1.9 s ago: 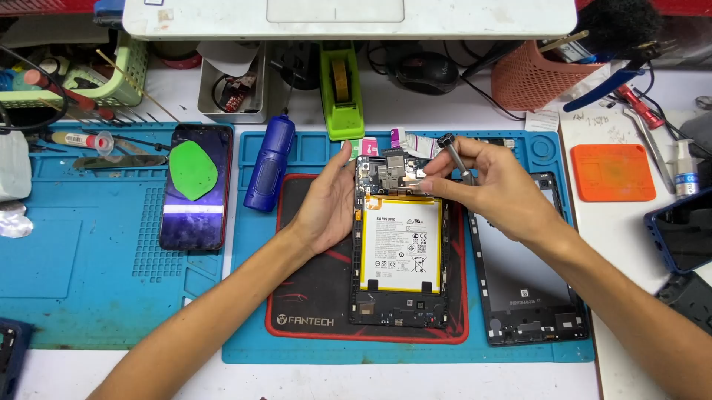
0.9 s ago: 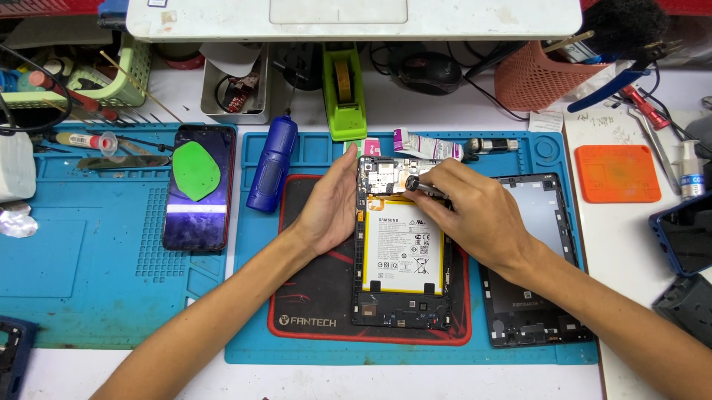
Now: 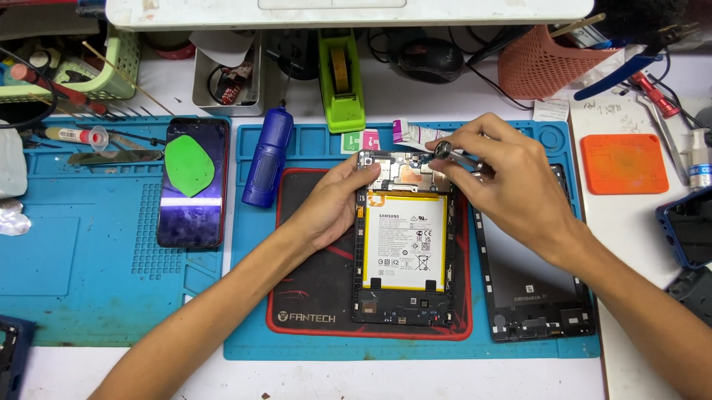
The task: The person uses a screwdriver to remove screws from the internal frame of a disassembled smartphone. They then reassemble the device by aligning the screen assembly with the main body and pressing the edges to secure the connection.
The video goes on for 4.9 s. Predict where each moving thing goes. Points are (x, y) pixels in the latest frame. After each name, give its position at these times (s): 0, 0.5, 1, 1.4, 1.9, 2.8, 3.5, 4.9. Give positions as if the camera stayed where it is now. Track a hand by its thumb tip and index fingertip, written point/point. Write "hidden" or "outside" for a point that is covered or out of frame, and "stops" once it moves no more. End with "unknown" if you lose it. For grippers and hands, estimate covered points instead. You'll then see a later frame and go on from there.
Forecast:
opened tablet body with white battery: (405, 239) (412, 256) stops
silver precision screwdriver: (463, 161) (452, 178) (446, 180) (417, 220) (425, 207) (416, 221) (411, 223) (411, 225)
left hand: (379, 167)/(389, 157) (396, 184)/(398, 183) (398, 192)/(401, 189) (390, 174)/(393, 190) (392, 174)/(398, 191) (391, 176)/(389, 193) (392, 178)/(393, 195) (379, 151)/(401, 180)
right hand: (436, 166)/(442, 147) (420, 199)/(420, 169) (418, 195)/(425, 170) (421, 224)/(420, 203) (418, 217)/(419, 203) (423, 231)/(415, 202) (441, 229)/(405, 200) (446, 230)/(403, 195)

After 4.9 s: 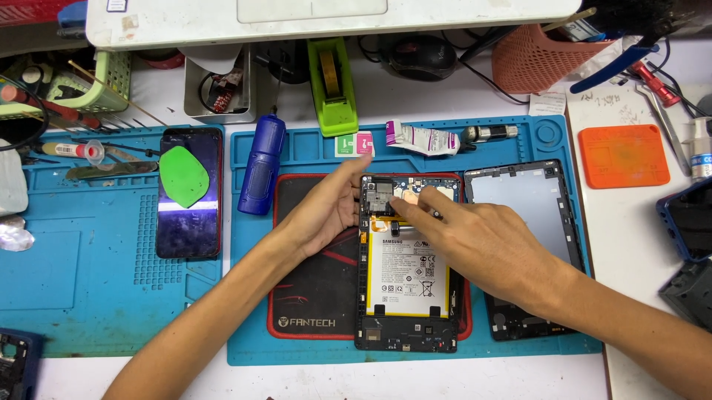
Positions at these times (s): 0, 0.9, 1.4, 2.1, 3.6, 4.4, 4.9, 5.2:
silver precision screwdriver: (407, 228) (442, 182) (412, 214) (507, 135) (429, 218) (423, 227) (420, 240) (417, 225)
left hand: (371, 155)/(395, 183) (390, 181)/(404, 193) (391, 183)/(404, 191) (392, 182)/(405, 191) (375, 176)/(382, 160) (372, 177)/(385, 167) (371, 179)/(386, 168) (367, 175)/(394, 172)
right hand: (443, 231)/(398, 198) (428, 180)/(419, 160) (415, 198)/(423, 198) (469, 143)/(470, 159) (436, 227)/(420, 209) (441, 234)/(426, 222) (438, 235)/(422, 227) (431, 230)/(415, 220)

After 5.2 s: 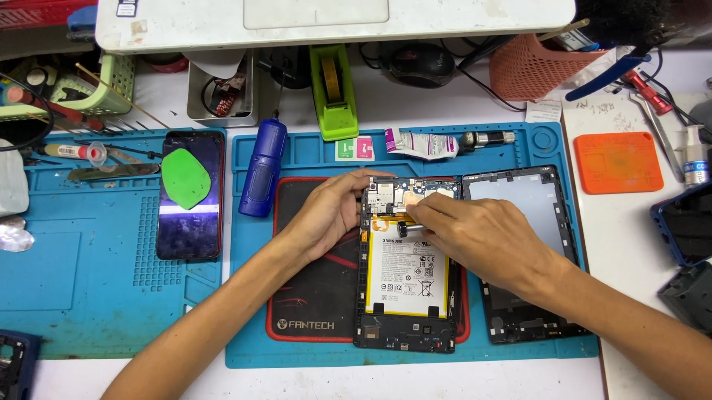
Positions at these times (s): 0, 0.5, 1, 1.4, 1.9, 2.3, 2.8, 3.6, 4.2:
opened tablet body with white battery: (407, 264) (406, 265) (407, 263) (412, 268) (413, 267) (409, 270) (418, 255) (428, 254) (426, 259)
silver precision screwdriver: (415, 228) (413, 231) (446, 180) (438, 167) (432, 171) (437, 181) (467, 139) (516, 198) (459, 151)
left hand: (366, 178)/(393, 175) (378, 182)/(397, 180) (390, 188)/(405, 185) (396, 192)/(398, 181) (398, 207)/(398, 183) (394, 209)/(398, 196) (387, 198)/(383, 190) (391, 202)/(387, 175) (396, 195)/(409, 178)
right hand: (429, 233)/(413, 223) (425, 232)/(413, 219) (437, 187)/(431, 180) (409, 183)/(410, 184) (413, 184)/(418, 188) (415, 204)/(422, 183) (467, 144)/(457, 159) (526, 193)/(534, 184) (455, 142)/(476, 139)

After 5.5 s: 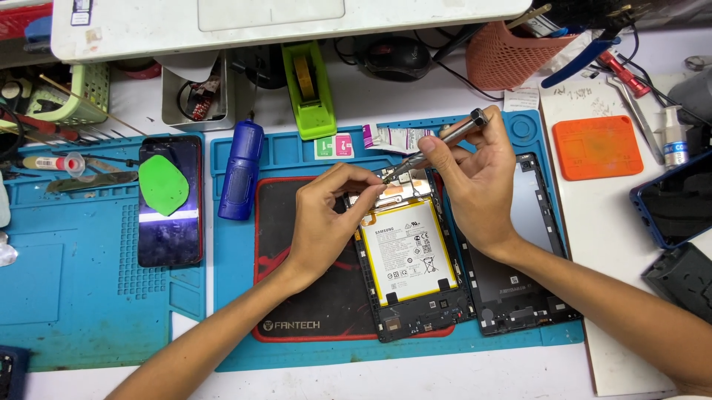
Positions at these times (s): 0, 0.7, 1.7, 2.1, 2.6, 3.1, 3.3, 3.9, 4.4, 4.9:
silver precision screwdriver: (428, 150) (437, 157) (415, 179) (417, 184) (411, 186) (414, 185) (405, 178) (406, 176) (424, 159) (422, 162)
left hand: (381, 188)/(380, 188) (375, 183)/(378, 183) (370, 195)/(389, 210) (368, 197)/(387, 209) (368, 197)/(387, 209) (370, 199)/(385, 210) (370, 201)/(385, 210) (367, 201)/(387, 193) (395, 208)/(390, 191) (387, 204)/(383, 204)
right hand: (426, 139)/(454, 135) (435, 164)/(443, 150) (414, 186)/(431, 159) (406, 190)/(424, 168) (400, 192)/(415, 178) (408, 189)/(424, 177) (406, 180)/(415, 169) (408, 180)/(417, 154) (429, 146)/(472, 122) (423, 156)/(465, 131)

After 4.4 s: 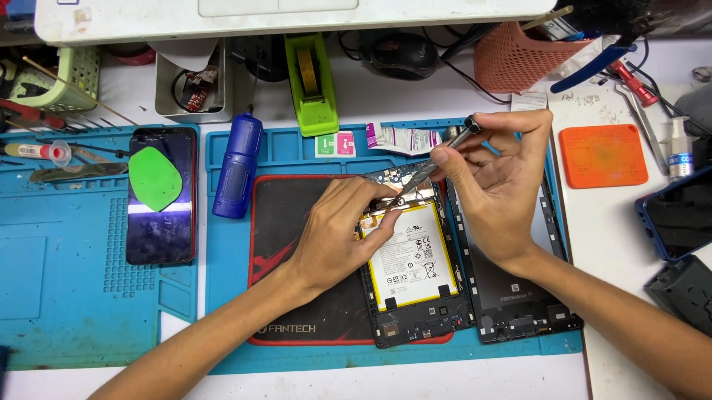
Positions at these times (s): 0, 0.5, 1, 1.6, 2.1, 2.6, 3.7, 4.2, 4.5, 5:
silver precision screwdriver: (432, 162) (429, 166) (466, 149) (452, 169) (442, 181) (387, 196) (388, 198) (383, 198) (378, 193) (396, 167)
left hand: (398, 212)/(394, 194) (390, 207)/(386, 207) (379, 188)/(381, 190) (384, 194)/(387, 193) (401, 216)/(391, 176) (362, 203)/(345, 180) (365, 204)/(345, 187) (365, 204)/(345, 186) (363, 203)/(345, 187) (368, 200)/(369, 192)
right hand: (437, 149)/(485, 126) (431, 159)/(476, 135) (485, 141)/(542, 128) (468, 168)/(521, 160) (465, 181)/(508, 176) (398, 199)/(395, 191) (374, 215)/(405, 193) (381, 211)/(399, 196) (385, 201)/(393, 184) (409, 164)/(429, 133)

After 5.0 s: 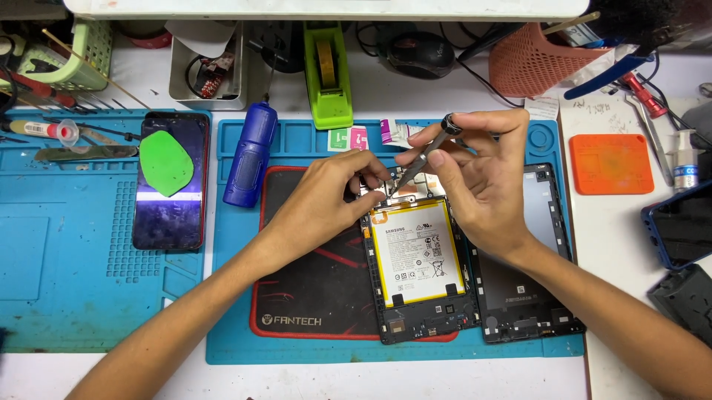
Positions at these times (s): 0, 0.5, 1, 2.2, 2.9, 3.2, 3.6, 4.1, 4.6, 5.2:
silver precision screwdriver: (421, 160) (423, 161) (472, 150) (464, 161) (424, 157) (415, 157) (404, 157) (403, 156) (404, 153) (402, 146)
left hand: (383, 195)/(386, 186) (391, 189)/(387, 193) (387, 168)/(384, 172) (389, 173)/(388, 179) (365, 155)/(366, 150) (358, 169)/(372, 163) (355, 164)/(368, 162) (348, 167)/(370, 165) (349, 170)/(371, 169) (359, 167)/(371, 170)
right hand: (433, 158)/(458, 128) (433, 163)/(457, 139) (488, 152)/(551, 143) (470, 168)/(528, 165) (431, 164)/(451, 145) (424, 161)/(443, 144) (386, 186)/(424, 138) (388, 178)/(419, 144) (392, 170)/(412, 143) (398, 160)/(413, 129)

